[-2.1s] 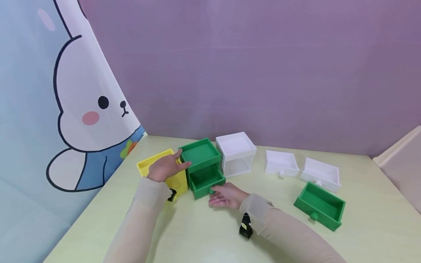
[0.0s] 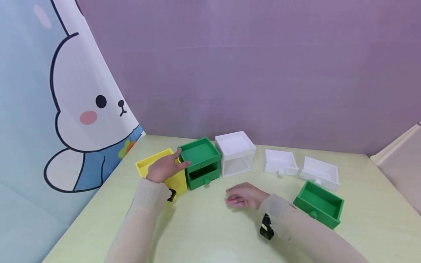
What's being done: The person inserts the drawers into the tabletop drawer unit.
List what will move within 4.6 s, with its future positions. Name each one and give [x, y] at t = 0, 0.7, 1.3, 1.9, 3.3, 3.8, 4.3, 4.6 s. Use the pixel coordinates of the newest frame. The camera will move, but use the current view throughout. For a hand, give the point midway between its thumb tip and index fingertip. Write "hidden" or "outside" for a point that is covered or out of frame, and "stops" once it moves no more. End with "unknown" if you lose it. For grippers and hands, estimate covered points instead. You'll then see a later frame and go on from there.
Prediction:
green drawer with knob: [319, 205] [319, 205] [319, 205] [319, 205] [318, 203] [301, 205] [277, 206] [267, 203]
right hand: [225, 195] [258, 210] [286, 225] [305, 218] [316, 217] [305, 219] [283, 220] [270, 220]

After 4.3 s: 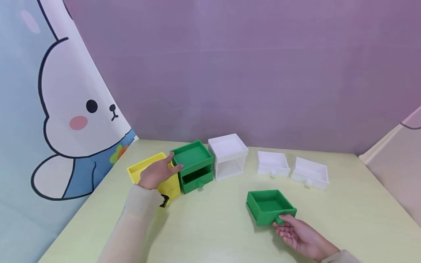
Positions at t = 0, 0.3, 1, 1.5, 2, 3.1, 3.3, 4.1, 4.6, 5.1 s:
green drawer with knob: [270, 207] [260, 204] [234, 200] [222, 196] [211, 192] [203, 186] [203, 186] [204, 185] stops
right hand: [276, 221] [264, 221] [238, 218] [226, 214] [213, 209] [206, 201] [206, 200] [206, 199] stops

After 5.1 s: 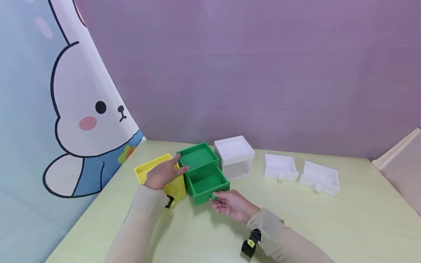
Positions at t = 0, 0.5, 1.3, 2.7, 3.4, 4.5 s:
green drawer with knob: [209, 184] [208, 183] [207, 182] [207, 177] [205, 177] [213, 173]
left hand: [182, 162] [182, 162] [182, 162] [184, 162] [183, 162] [200, 150]
right hand: [210, 198] [209, 196] [212, 194] [208, 182] [205, 178] [265, 172]

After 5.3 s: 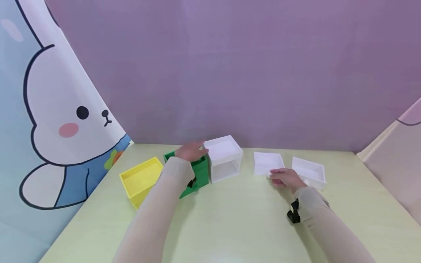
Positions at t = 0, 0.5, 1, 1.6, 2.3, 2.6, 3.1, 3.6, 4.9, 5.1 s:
white drawer with knob: [268, 164] [268, 165] [270, 167] [273, 169] [257, 174] [249, 177] [238, 181] [234, 180] stops
right hand: [269, 175] [268, 176] [271, 175] [277, 179] [264, 188] [258, 191] [247, 193] [241, 192] [238, 189] [239, 189]

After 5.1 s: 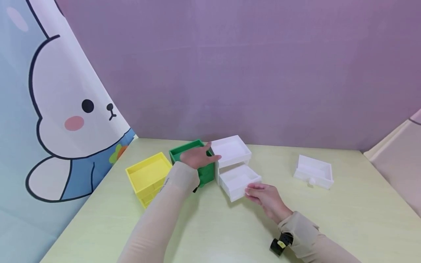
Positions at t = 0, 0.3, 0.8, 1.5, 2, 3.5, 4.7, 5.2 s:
white drawer with knob: [240, 182] [240, 183] [239, 181] [238, 181] [237, 180] [235, 178] [234, 175] [233, 174]
right hand: [245, 190] [244, 190] [242, 189] [242, 192] [241, 192] [238, 190] [236, 183] [234, 181]

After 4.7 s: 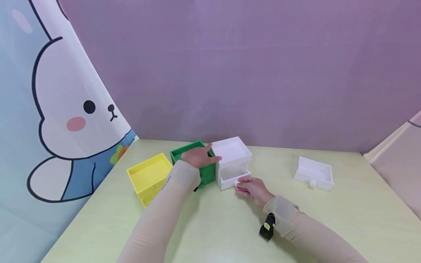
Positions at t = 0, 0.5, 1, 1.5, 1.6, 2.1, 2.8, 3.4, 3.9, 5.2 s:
white drawer with knob: [314, 173] [314, 173] [314, 173] [314, 173] [314, 173] [314, 173] [314, 173] [314, 173] [314, 166] [303, 167]
right hand: [236, 184] [235, 182] [234, 180] [235, 180] [237, 179] [257, 180] [297, 181] [311, 179] [309, 179] [301, 179]

